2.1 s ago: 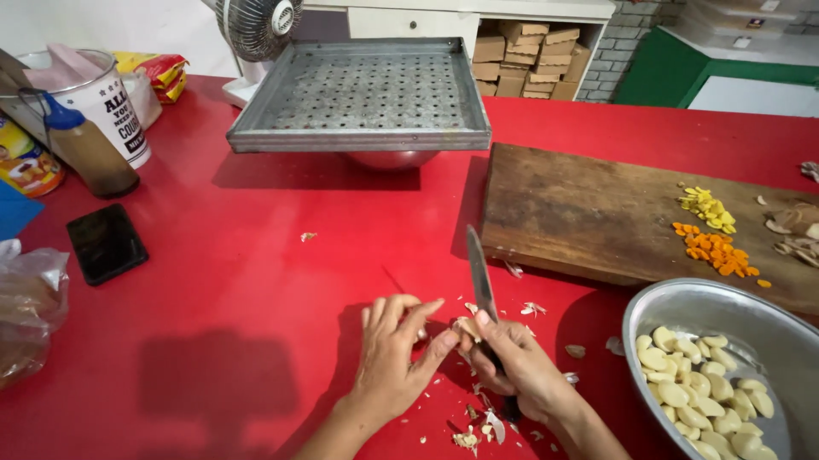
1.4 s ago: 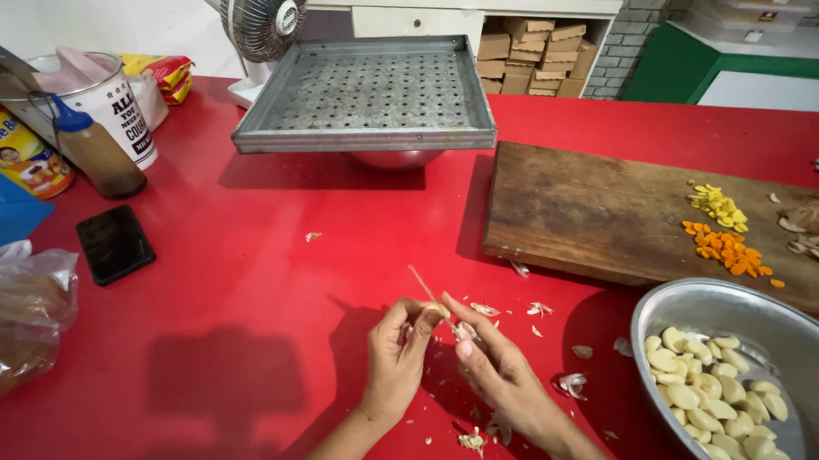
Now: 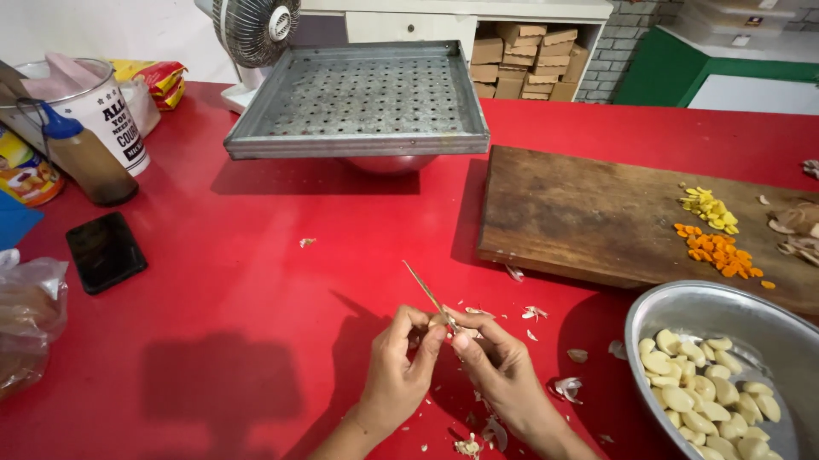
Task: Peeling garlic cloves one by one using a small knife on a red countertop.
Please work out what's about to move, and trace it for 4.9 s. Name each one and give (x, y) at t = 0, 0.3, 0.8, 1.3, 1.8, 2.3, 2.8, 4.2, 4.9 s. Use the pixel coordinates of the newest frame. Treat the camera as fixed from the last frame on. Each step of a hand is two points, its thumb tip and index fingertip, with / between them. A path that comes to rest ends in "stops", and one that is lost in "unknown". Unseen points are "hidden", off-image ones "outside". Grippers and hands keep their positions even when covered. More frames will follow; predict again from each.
small black-handled knife: (449, 319) (457, 320) (456, 317) (446, 329) (449, 329) (456, 316) (443, 334) (456, 316) (465, 331)
garlic clove: (438, 321) (436, 319) (438, 319) (427, 306) (430, 312) (429, 318) (425, 314) (420, 310) (444, 311)
left hand: (440, 331)/(430, 337) (428, 313)/(441, 332) (443, 330)/(437, 324) (420, 315)/(426, 304) (427, 318)/(435, 308) (433, 321)/(449, 307) (422, 318)/(416, 309) (421, 317)/(432, 289) (451, 318)/(456, 295)

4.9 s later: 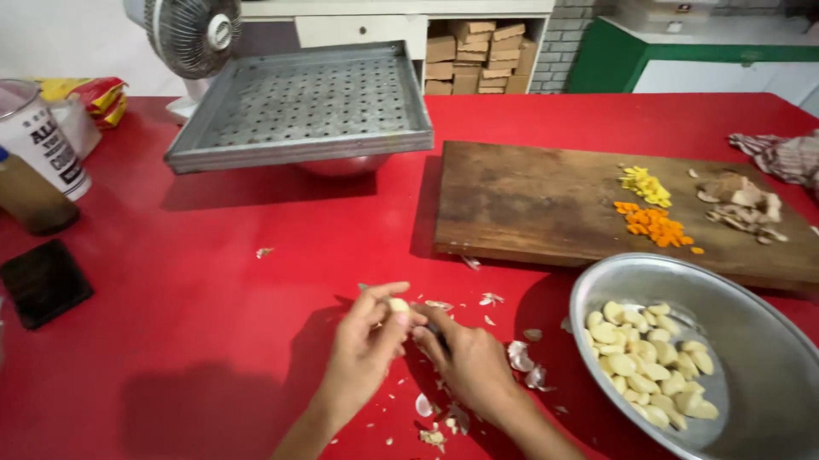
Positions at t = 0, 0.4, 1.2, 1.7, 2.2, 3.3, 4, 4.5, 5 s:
small black-handled knife: (425, 325) (414, 320) (567, 259) (580, 262) (571, 265) (578, 270) (552, 280) (534, 278) (520, 285)
pile of garlic peels: (443, 423) (463, 413) (502, 394) (507, 300) hidden hidden hidden hidden hidden
left hand: (403, 312)/(409, 290) (655, 353)/(629, 303) (531, 416)/(492, 309) (522, 301)/(505, 278) (542, 330)/(540, 318) (510, 336)/(491, 336) (437, 444)/(446, 459) unknown
right hand: (418, 333)/(417, 308) (417, 329)/(411, 298) (558, 281)/(553, 262) (575, 282)/(567, 275) (565, 283)/(549, 267) (580, 278)/(562, 271) (552, 286)/(542, 274) (529, 291)/(520, 272) (515, 295)/(510, 275)

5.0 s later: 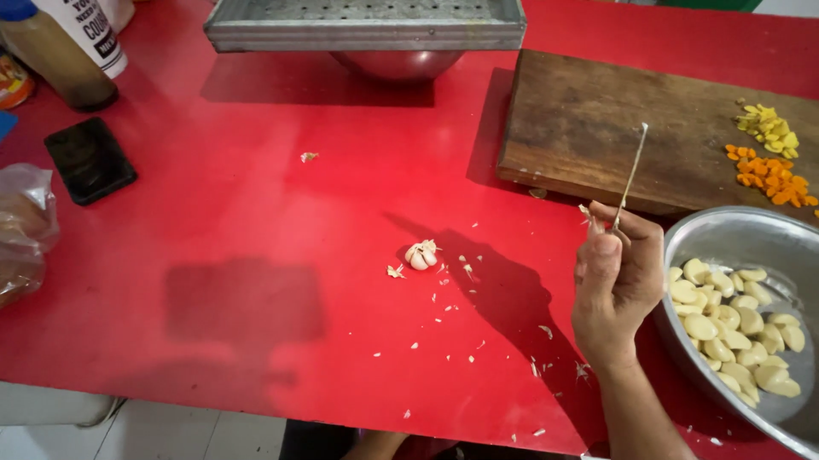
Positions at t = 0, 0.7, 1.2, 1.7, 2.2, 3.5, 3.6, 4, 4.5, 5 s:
small black-handled knife: (616, 226) (596, 233) (587, 232) (532, 225) (491, 264) (527, 254) (523, 241) (478, 257) (477, 260) (479, 251)
partial garlic bulb: (421, 256) (421, 256) (421, 256) (421, 256) (421, 256) (461, 282) (455, 277) (446, 271) (444, 271) (438, 264)
garlic clove: hidden hidden hidden hidden hidden (487, 260) (476, 248) (465, 237) stops
left hand: (415, 443)/(410, 451) (426, 420)/(417, 431) (426, 407)/(415, 420) (491, 436)/outside (427, 279)/(415, 216) (487, 260)/(500, 253) (475, 244)/(476, 248) (454, 230)/(462, 246) (465, 243)/(450, 251) (471, 245)/(463, 252)
right hand: (611, 237)/(601, 213) (592, 241)/(591, 216) (585, 242)/(587, 222) (534, 245)/(533, 231) (497, 284)/(479, 280) (497, 245)/(490, 276) (522, 243)/(498, 251) (489, 268)/(469, 229) (484, 272)/(469, 240) (485, 267)/(472, 244)

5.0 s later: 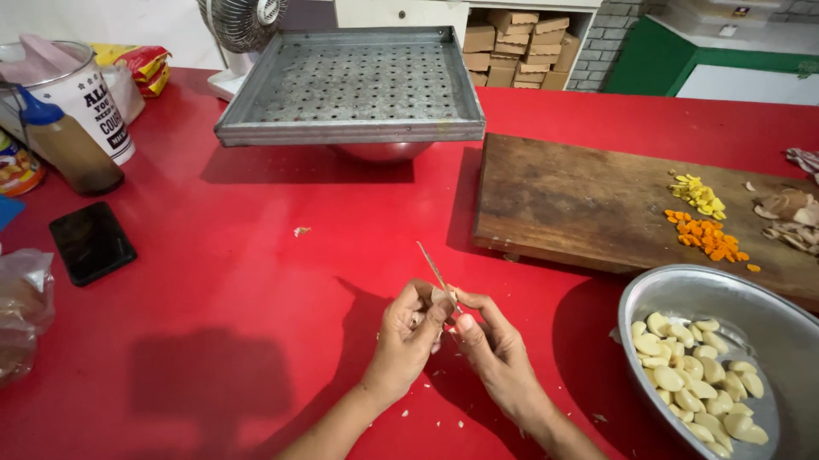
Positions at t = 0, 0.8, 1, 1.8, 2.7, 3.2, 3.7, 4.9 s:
left hand: (449, 302)/(442, 309) (456, 315)/(447, 316) (448, 299)/(440, 309) (452, 314)/(445, 306) (440, 301)/(455, 300) (439, 302)/(455, 287) (436, 297)/(453, 286) (428, 292)/(434, 309)
right hand: (463, 322)/(450, 301) (475, 311)/(467, 320) (470, 320)/(455, 310) (463, 313)/(453, 308) (451, 321)/(444, 294) (469, 311)/(450, 301) (457, 320)/(445, 293) (464, 320)/(446, 304)

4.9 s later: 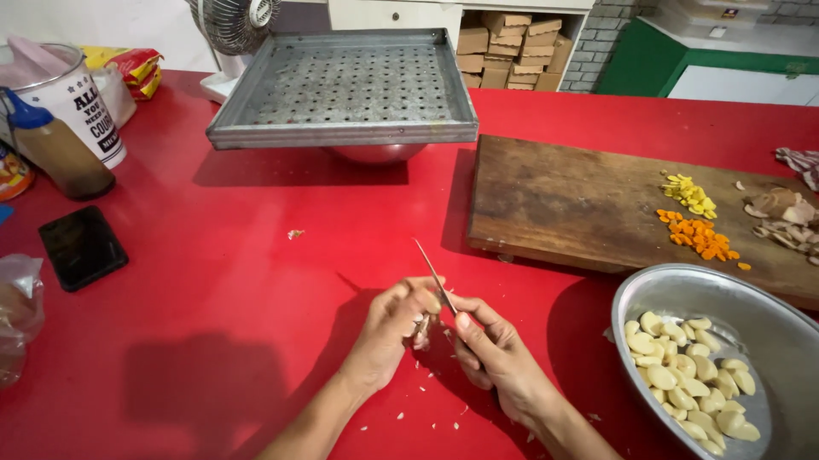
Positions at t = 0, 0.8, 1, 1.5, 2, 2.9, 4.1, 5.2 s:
small black-handled knife: (454, 312) (442, 314) (447, 315) (463, 298) (447, 311) (448, 310) (472, 293) (447, 312)
partial garlic bulb: (420, 326) (400, 308) (402, 308) (405, 308) (401, 307) (401, 307) (406, 307) (418, 321)
left hand: (426, 292)/(432, 309) (439, 315)/(422, 307) (441, 312)/(424, 308) (438, 312)/(441, 286) (440, 316)/(437, 299) (440, 314)/(435, 296) (437, 312)/(446, 288) (441, 315)/(431, 321)
right hand: (462, 320)/(444, 305) (453, 328)/(434, 305) (455, 325)/(435, 308) (468, 312)/(451, 290) (455, 325)/(436, 304) (457, 329)/(439, 301) (477, 305)/(463, 284) (450, 324)/(444, 297)

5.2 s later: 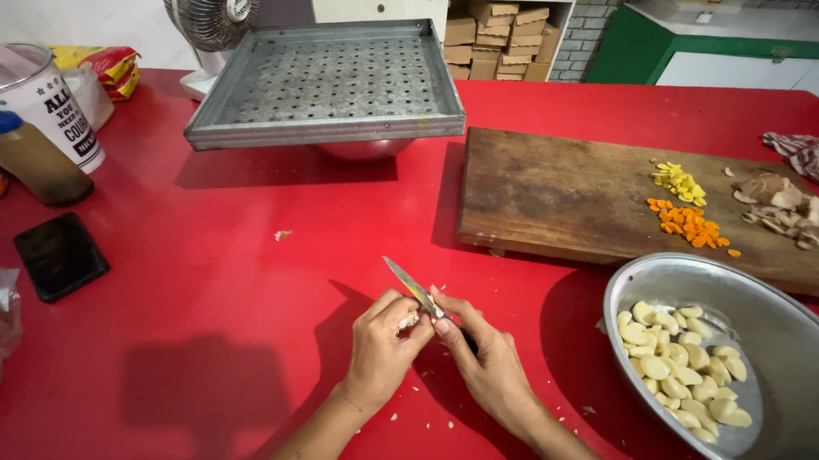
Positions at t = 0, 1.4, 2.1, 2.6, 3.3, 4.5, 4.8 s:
partial garlic bulb: (407, 322) (393, 314) (384, 309) (388, 311) (403, 322) (389, 308) (391, 307)
garlic clove: (426, 308) (430, 300) (424, 291) (422, 292) (423, 285) (424, 297) (422, 293)
left hand: (430, 315)/(420, 321) (430, 307)/(421, 307) (421, 299)/(425, 287) (423, 304)/(421, 300) (415, 293)/(409, 288) (420, 304)/(430, 292) (424, 303)/(424, 299)

